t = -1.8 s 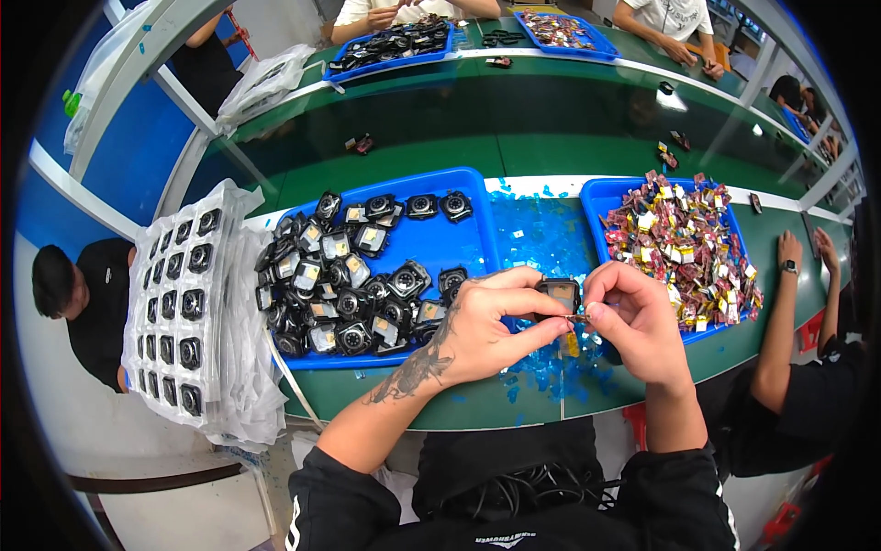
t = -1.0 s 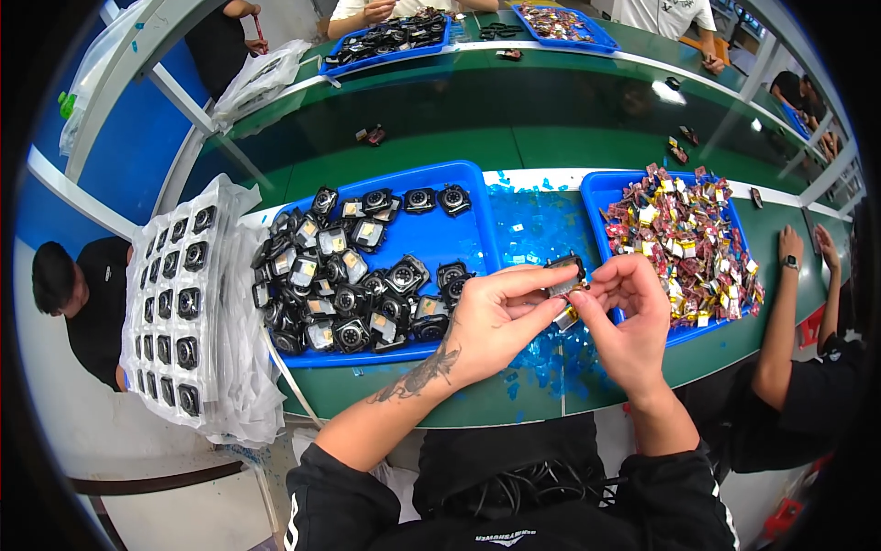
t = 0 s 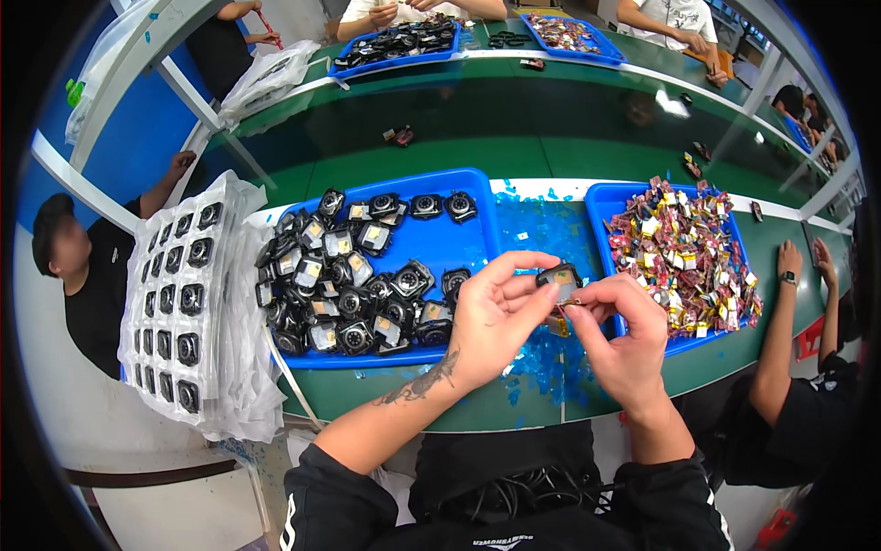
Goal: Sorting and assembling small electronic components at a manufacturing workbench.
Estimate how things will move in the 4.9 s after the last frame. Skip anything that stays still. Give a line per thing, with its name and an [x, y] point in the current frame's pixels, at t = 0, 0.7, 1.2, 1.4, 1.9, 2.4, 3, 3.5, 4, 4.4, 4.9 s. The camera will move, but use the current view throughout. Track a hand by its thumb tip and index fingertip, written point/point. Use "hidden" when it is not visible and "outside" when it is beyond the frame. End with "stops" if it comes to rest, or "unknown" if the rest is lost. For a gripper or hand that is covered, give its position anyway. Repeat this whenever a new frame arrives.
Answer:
black smartwatch case: [557, 280] [556, 277] [557, 279] [561, 280] [554, 282] [560, 283] [544, 191] [562, 147] [601, 152] stops
red circuit board with battery: [563, 314] [560, 306] [560, 307] [562, 311] [556, 308] [555, 313] [547, 219] [550, 154] [604, 160] stops
black smartwatch case: [461, 207] [461, 207] [461, 207] [461, 207] [461, 207] [461, 207] [461, 207] [461, 207] [463, 202] [511, 227] [536, 253]
left hand: [548, 291]/[552, 260] [547, 287]/[548, 263] [547, 290]/[549, 267] [551, 291]/[553, 268] [546, 288]/[549, 271] [546, 292]/[558, 265] [513, 269]/[501, 229] [545, 372]/[549, 365] outside [521, 239]/[512, 205] [546, 243]/[557, 232]
right hand: [575, 307]/[582, 295] [569, 298]/[578, 288] [571, 297]/[584, 289] [572, 299]/[584, 290] [562, 302]/[578, 273] [563, 302]/[576, 272] [556, 205]/[559, 184] [561, 154]/[568, 145] [457, 222]/[467, 195] [557, 232]/[524, 212] [647, 222]/[654, 214]

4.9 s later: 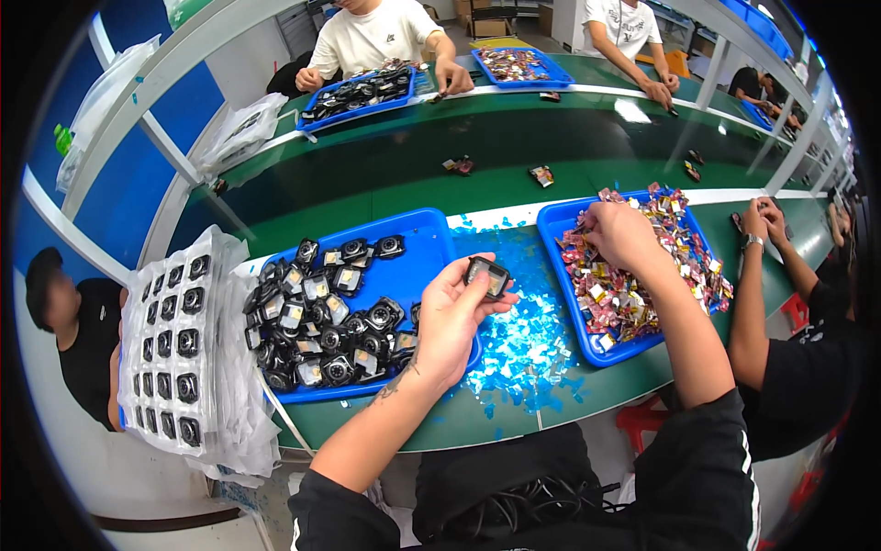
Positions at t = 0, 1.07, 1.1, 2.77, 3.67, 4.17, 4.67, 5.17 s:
black smartwatch case: [486, 278] [482, 297] [482, 297] [487, 300] [497, 291] [511, 286] [517, 297] [502, 285]
red circuit board with battery: [589, 227] [508, 296] [505, 297] [506, 307] [496, 312] [502, 326] [505, 332] [501, 313]
left hand: [482, 268]/[494, 257] [512, 323]/[509, 305] [510, 323]/[508, 307] [497, 313]/[500, 309] [483, 300]/[481, 281] [500, 311]/[506, 277] [502, 317]/[509, 285] [486, 300]/[488, 267]
right hand: [589, 232]/[596, 224] [522, 305]/[530, 298] [521, 306]/[529, 298] [521, 300]/[511, 287] [504, 309]/[507, 298] [514, 300]/[514, 292] [516, 299]/[543, 295] [521, 320]/[515, 303]

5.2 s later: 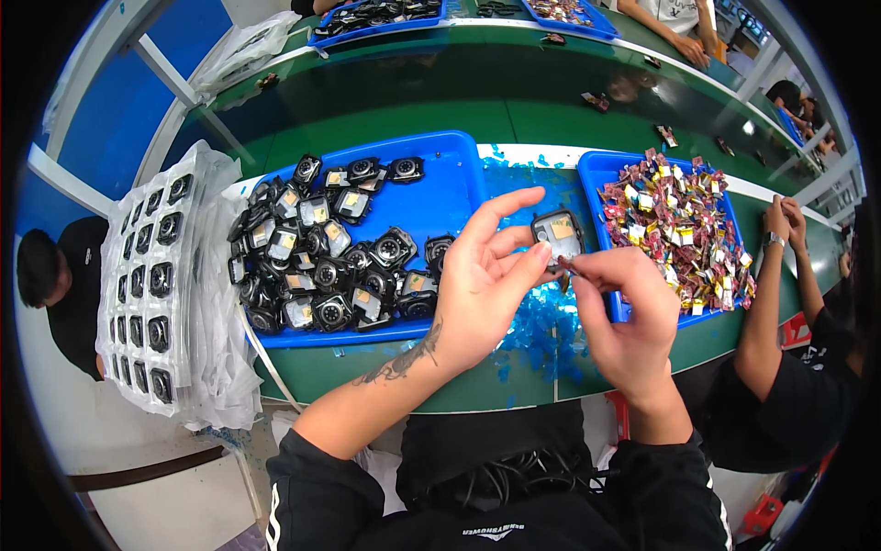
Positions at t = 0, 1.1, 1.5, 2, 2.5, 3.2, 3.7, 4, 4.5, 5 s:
black smartwatch case: [557, 234] [568, 252] [569, 245] [562, 248] [557, 252] [538, 120] [556, 121] stops
red circuit board with battery: [562, 270] [562, 260] [560, 250] [546, 253] [537, 255] [520, 119] [544, 111] stops
black smartwatch case: [405, 169] [405, 169] [405, 169] [405, 169] [405, 169] [405, 169] [405, 169] [402, 173] [492, 201] [520, 240]
left hand: [543, 250]/[547, 208] [567, 288]/[574, 271] [562, 275]/[561, 227] [555, 267]/[549, 224] [547, 264]/[547, 231] [544, 287]/[536, 224] [554, 378]/[614, 365] [582, 367]/[606, 353] [489, 216]/[496, 186] [523, 229]/[543, 225]
right hand: [581, 282]/[583, 259] [582, 280]/[598, 257] [575, 267]/[599, 240] [564, 268]/[585, 224] [560, 272]/[575, 219] [544, 128]/[543, 100] [514, 94]/[520, 78] [408, 189]/[411, 161] [522, 245]/[525, 221] [662, 150]/[665, 147]

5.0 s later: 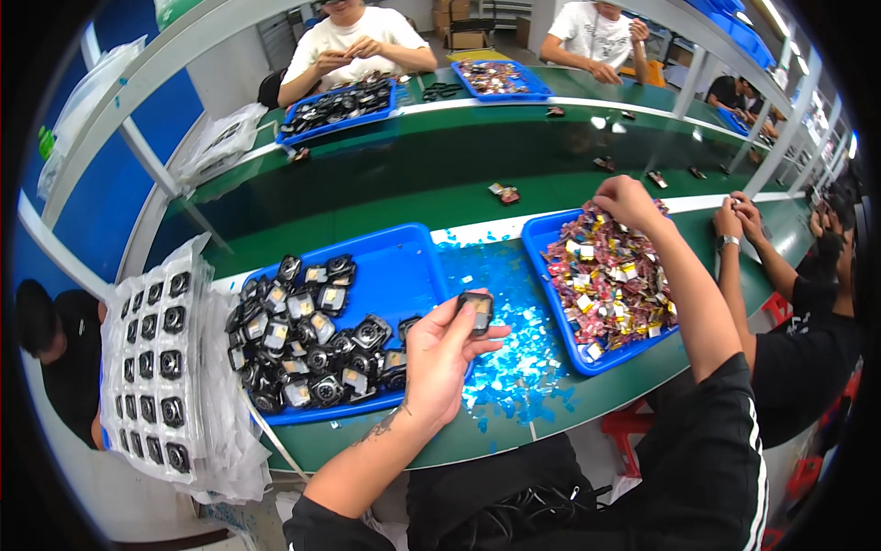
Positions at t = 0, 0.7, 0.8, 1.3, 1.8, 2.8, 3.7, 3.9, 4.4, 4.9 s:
black smartwatch case: [475, 311] [483, 309] [489, 316] [486, 317] [497, 321] [495, 313] [500, 306] [500, 305] [501, 306] [494, 302]
red circuit board with battery: [596, 209] [506, 354] [490, 343] [469, 346] [495, 338] [499, 339] hidden hidden hidden [499, 332]
left hand: [470, 305]/[487, 298] [520, 348]/[517, 323] [522, 353]/[519, 330] [504, 344]/[504, 335] [513, 345]/[519, 344] [508, 336]/[521, 332] [497, 334]/[498, 289] [498, 333]/[499, 288] [499, 335]/[499, 286] [488, 324]/[484, 276]
right hand: [597, 200]/[600, 196] [539, 312]/[542, 303] [516, 319]/[522, 311] [508, 328]/[516, 322] [521, 333]/[509, 322] [520, 326]/[518, 315] [506, 325]/[505, 313] [508, 324]/[506, 315] [505, 321]/[508, 314] [521, 327]/[538, 308]

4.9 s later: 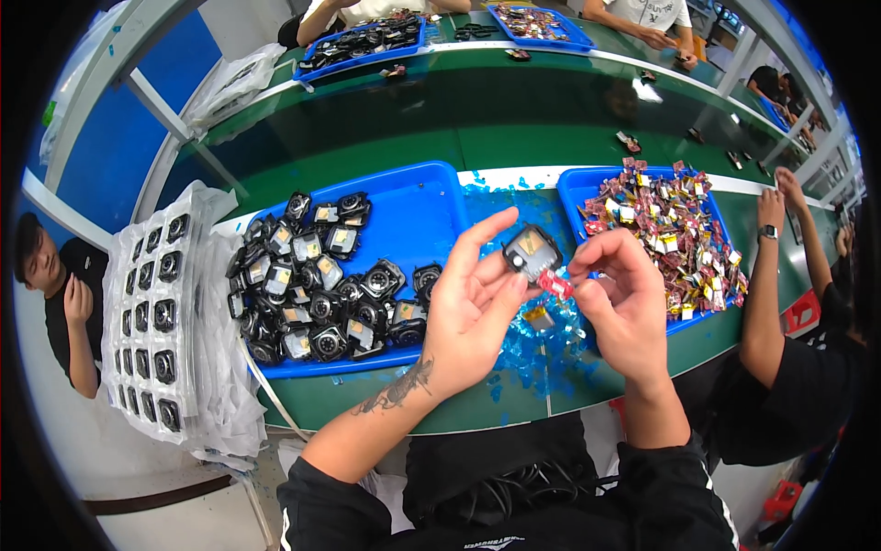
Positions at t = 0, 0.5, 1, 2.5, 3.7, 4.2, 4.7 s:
black smartwatch case: [531, 252] [537, 260] [535, 271] [526, 142] [581, 150] stops
red circuit board with battery: [548, 293] [557, 294] [562, 309] [512, 136] [577, 137] stops
black smartwatch case: [435, 288] [435, 288] [435, 288] [435, 288] [446, 318] [507, 282] [514, 247]
left hand: [523, 278]/[522, 219] [543, 304]/[557, 270] [539, 298]/[544, 281] [489, 449]/[494, 454] unknown
right hand: [563, 288]/[584, 267] [578, 290]/[578, 276] [576, 295]/[576, 284] [531, 149]/[544, 121] [445, 322]/[459, 297] [524, 326]/[531, 311] [638, 202]/[644, 199]

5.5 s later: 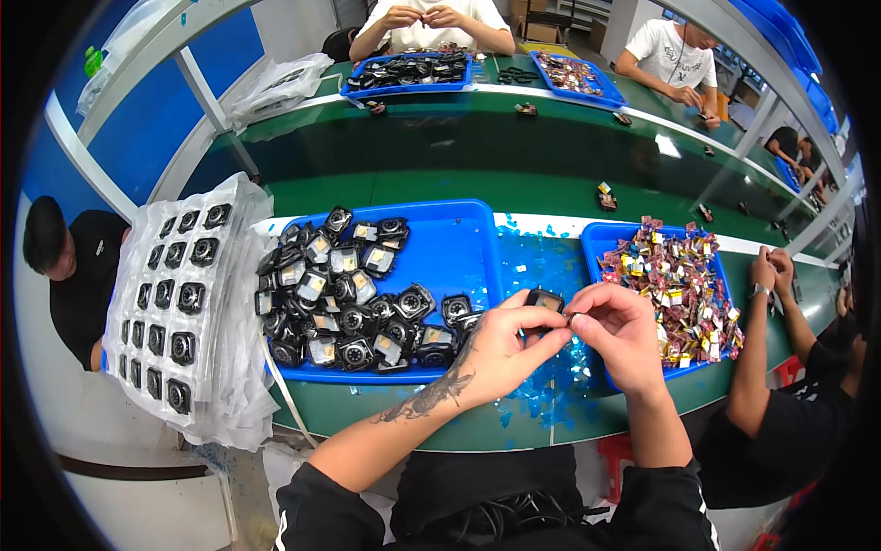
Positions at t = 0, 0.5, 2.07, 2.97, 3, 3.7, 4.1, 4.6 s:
black smartwatch case: [545, 302] [533, 303] [558, 294] [555, 293] [552, 297] [556, 298] [564, 301] [554, 306]
red circuit board with battery: [569, 321] [559, 325] [550, 323] [564, 329] [563, 331] [560, 309] [555, 306] [536, 324]
left hand: [566, 342]/[565, 326] [548, 336]/[548, 327] [549, 326]/[555, 283] [545, 326]/[564, 298] [547, 330]/[568, 310] [551, 336]/[559, 310] [555, 329]/[566, 283] [552, 332]/[548, 270]
right hand: [573, 322]/[574, 309] [564, 322]/[572, 317] [564, 313]/[564, 304] [571, 337]/[577, 317] [572, 339]/[578, 319] [567, 328]/[582, 308] [568, 316]/[588, 296] [563, 322]/[579, 283]

